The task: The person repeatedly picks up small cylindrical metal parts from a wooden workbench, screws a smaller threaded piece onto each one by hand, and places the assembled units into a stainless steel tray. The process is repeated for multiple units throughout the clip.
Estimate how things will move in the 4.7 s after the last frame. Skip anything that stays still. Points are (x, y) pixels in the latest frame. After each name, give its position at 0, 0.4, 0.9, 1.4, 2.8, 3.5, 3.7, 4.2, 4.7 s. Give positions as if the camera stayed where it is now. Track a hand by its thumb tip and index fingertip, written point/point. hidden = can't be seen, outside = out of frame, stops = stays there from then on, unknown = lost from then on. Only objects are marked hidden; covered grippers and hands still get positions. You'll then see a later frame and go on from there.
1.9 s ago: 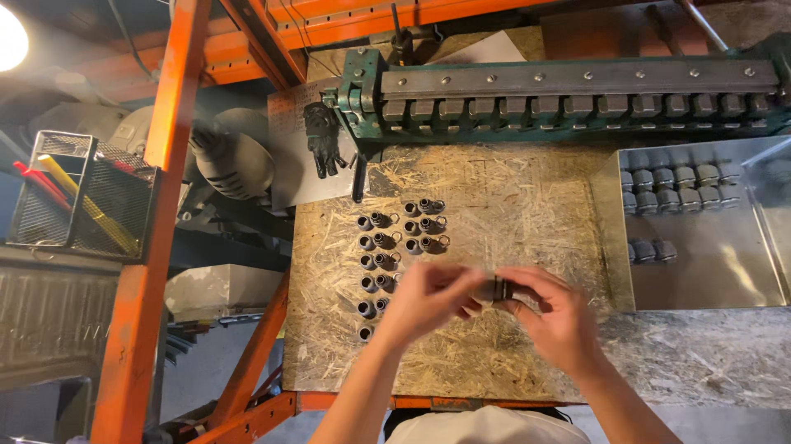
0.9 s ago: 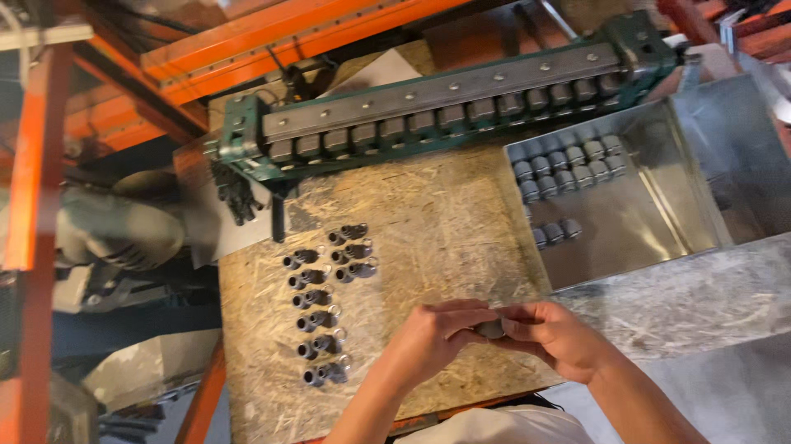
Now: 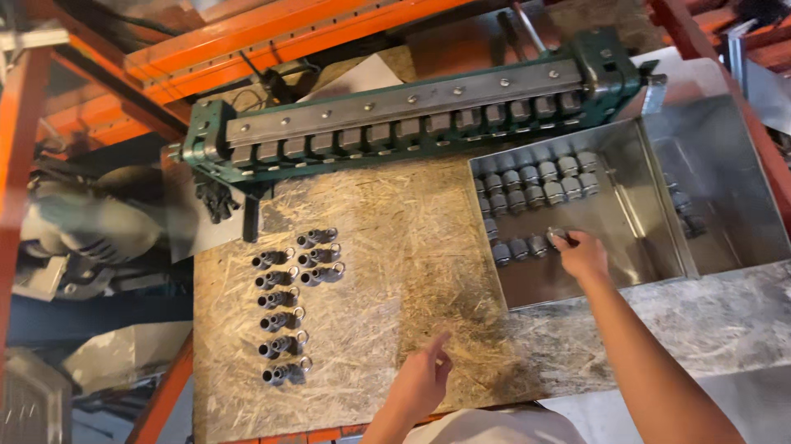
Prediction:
gray threaded fitting body: (323, 274) (323, 274) (325, 267) (298, 277) (272, 302) (272, 300) (265, 302) (266, 302) (263, 307)
thin metal ring nut: (339, 268) (339, 268) (339, 268) (350, 266) (255, 305) (267, 301) (258, 302) (259, 304) (264, 307)
left hand: (447, 363)/(451, 335) (403, 357)/(407, 345) (335, 278)/(333, 263) (321, 284)/(308, 268) (296, 293)/(303, 286) (300, 313)/(296, 285) (298, 313)/(294, 286) (297, 314)/(293, 287) (292, 321)/(288, 292)
right hand: (554, 236)/(569, 235) (577, 232)/(591, 230) (361, 270)/(359, 254) (363, 271)/(360, 263) (301, 311)/(289, 297) (303, 306)/(303, 285) (295, 306)/(297, 281) (299, 301)/(296, 291) (298, 306)/(301, 298)

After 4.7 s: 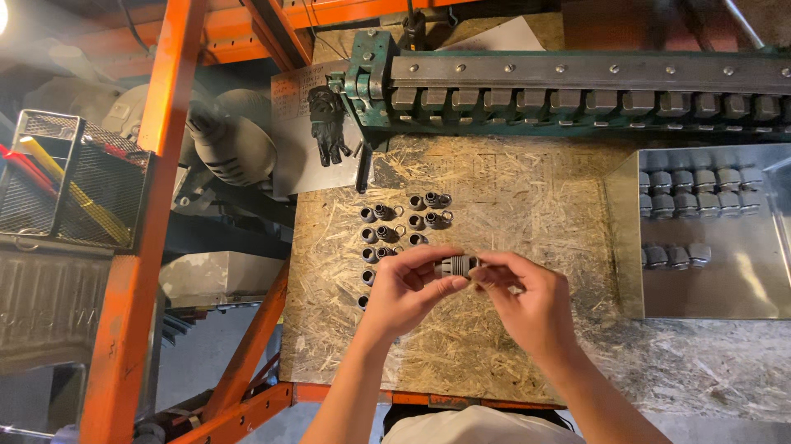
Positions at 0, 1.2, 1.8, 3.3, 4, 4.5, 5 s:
gray threaded fitting body: (457, 265) (486, 290) (478, 272) (496, 275) (502, 274) (511, 270) (507, 291)
gray cap nut: (418, 241) (418, 241) (418, 241) (482, 272) (486, 273) (495, 268) (493, 288)
thin metal ring nut: (477, 265) (506, 294) (492, 273) (505, 277) (511, 275) (520, 270) (512, 291)
left hand: (464, 285)/(457, 254) (488, 306)/(487, 275) (484, 292)/(482, 261) (484, 282)/(480, 254) (487, 276)/(481, 249) (477, 290)/(486, 233) (494, 288)/(497, 281)
right hand: (472, 271)/(473, 263) (533, 260)/(530, 227) (492, 289)/(490, 263) (497, 288)/(499, 259) (501, 290)/(503, 261) (515, 289)/(512, 257) (513, 305)/(507, 270)

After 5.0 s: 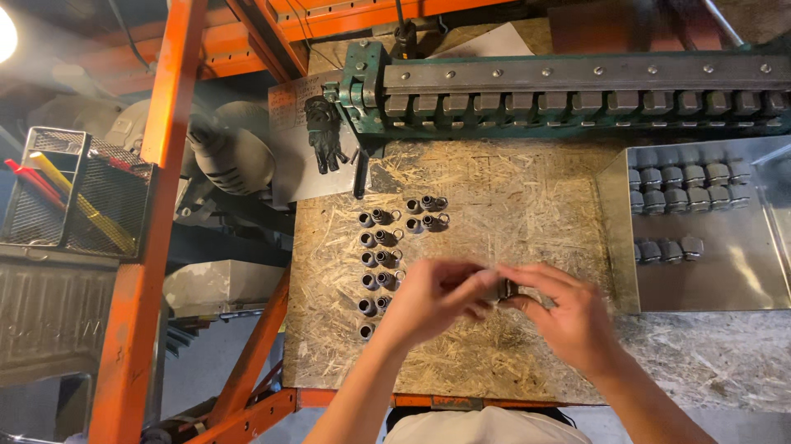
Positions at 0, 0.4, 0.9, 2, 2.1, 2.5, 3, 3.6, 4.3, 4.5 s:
gray threaded fitting body: (503, 287) (504, 294) (526, 321) (706, 249) stops
gray cap nut: (489, 285) (490, 291) (517, 322) (706, 242) stops
gray threaded fitting body: (430, 222) (430, 222) (430, 222) (430, 222) (430, 222) (430, 222) (416, 229) (407, 233) (451, 245) (457, 252)
thin metal ring nut: (444, 218) (444, 218) (444, 218) (444, 218) (444, 218) (444, 218) (441, 217) (426, 229) (463, 244) (471, 252)
left hand: (490, 284)/(493, 277) (495, 300)/(495, 280) (512, 332)/(535, 305) (501, 353)/(499, 341) (486, 343)/(482, 337) (429, 232)/(420, 222) (426, 238)/(419, 225) (415, 240)/(407, 221) (458, 264)/(457, 237) (462, 268)/(463, 241)
right hand: (509, 301)/(503, 266) (511, 310)/(503, 272) (530, 335)/(509, 312) (718, 245)/(717, 264) (732, 250)/(727, 255) (512, 239)/(512, 219) (446, 226)/(449, 212) (442, 250)/(443, 221) (482, 266)/(473, 239) (480, 250)/(476, 256)

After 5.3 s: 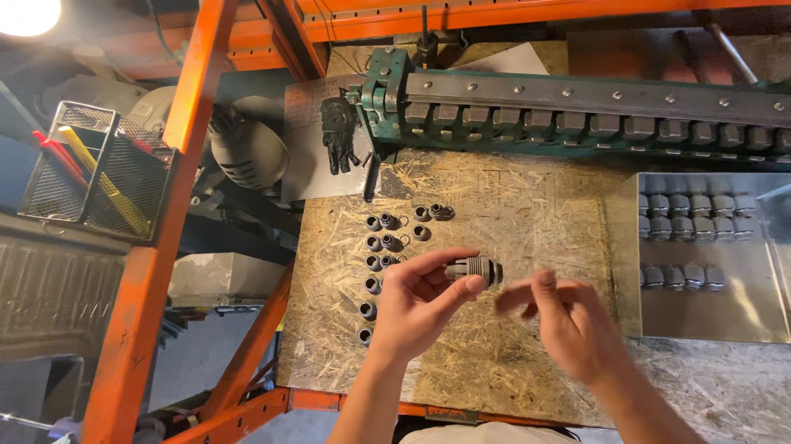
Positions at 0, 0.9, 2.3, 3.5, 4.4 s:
gray threaded fitting body: (476, 269) (485, 305) (506, 287) (521, 287) (523, 298)
gray cap nut: (421, 232) (421, 232) (490, 286) (502, 286) (508, 298)
thin metal ring nut: (497, 271) (499, 307) (510, 289) (521, 288) (521, 299)
left hand: (482, 283)/(481, 257) (489, 313)/(492, 294) (487, 278)/(486, 279) (496, 295)/(497, 274) (498, 312)/(502, 290)
right hand: (534, 274)/(492, 300) (502, 307)/(489, 292) (499, 300)/(501, 271) (502, 306)/(504, 278) (509, 317)/(507, 285)

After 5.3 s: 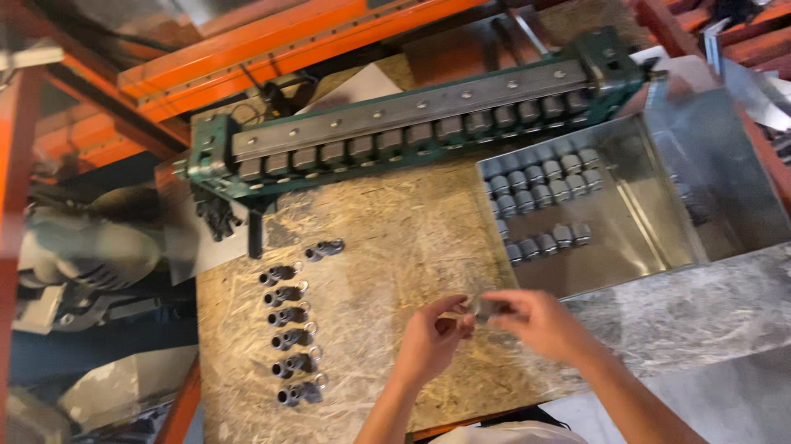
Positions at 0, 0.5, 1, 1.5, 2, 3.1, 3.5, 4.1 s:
gray threaded fitting body: (486, 308) (605, 232) (586, 235) stops
gray cap nut: (477, 308) (601, 225) (584, 228) stops
gray threaded fitting body: (328, 248) (328, 248) (328, 248) (334, 238) (328, 242) (282, 322) (285, 333) (283, 316)
thin metal ring nut: (339, 245) (339, 245) (337, 243) (336, 241) (335, 239) (264, 325) (271, 336) (285, 317)
left hand: (472, 320)/(472, 305) (478, 334)/(480, 332) (429, 356)/(433, 355) (338, 248)/(335, 226) (337, 251)/(338, 241) (313, 291)/(326, 319) (308, 302)/(331, 319) (312, 325)/(322, 291)
right hand: (493, 318)/(486, 294) (593, 232)/(597, 242) (619, 230)/(628, 229) (357, 246)/(350, 224) (356, 244)/(349, 241) (344, 332)/(314, 317) (341, 344)/(318, 321) (346, 300)/(347, 303)

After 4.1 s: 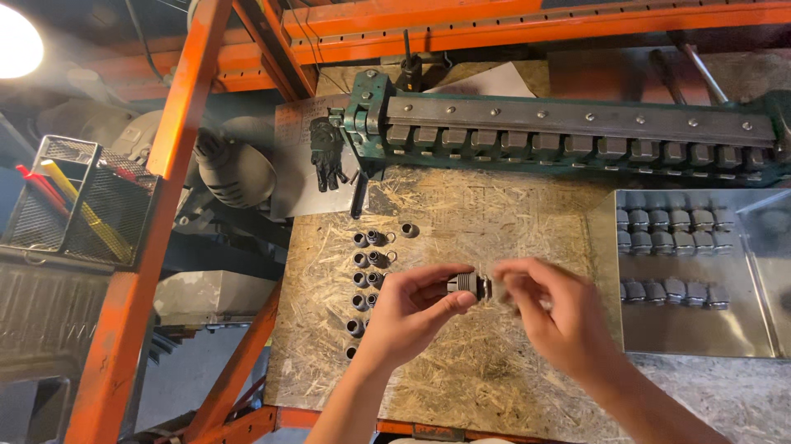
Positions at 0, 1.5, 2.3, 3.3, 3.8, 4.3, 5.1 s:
gray threaded fitting body: (466, 286) (481, 307) (497, 269) (506, 293) (504, 308) (507, 307) (581, 341)
gray cap nut: (409, 229) (408, 229) (477, 264) (487, 292) (487, 306) (491, 310) (569, 340)
thin metal ring nut: (487, 289) (489, 310) (508, 268) (517, 298) (514, 312) (517, 314) hidden
left hand: (470, 302)/(474, 273) (425, 263)/(427, 236) (480, 281)/(482, 252) (476, 312)/(482, 268) (478, 294)/(484, 277) (481, 307)/(486, 280) (566, 349)/(573, 321)
right hand: (502, 289)/(497, 291) (495, 317)/(488, 303) (504, 282)/(505, 256) (509, 307)/(503, 276) (508, 311)/(501, 284) (514, 318)/(506, 286) (567, 328)/(552, 313)

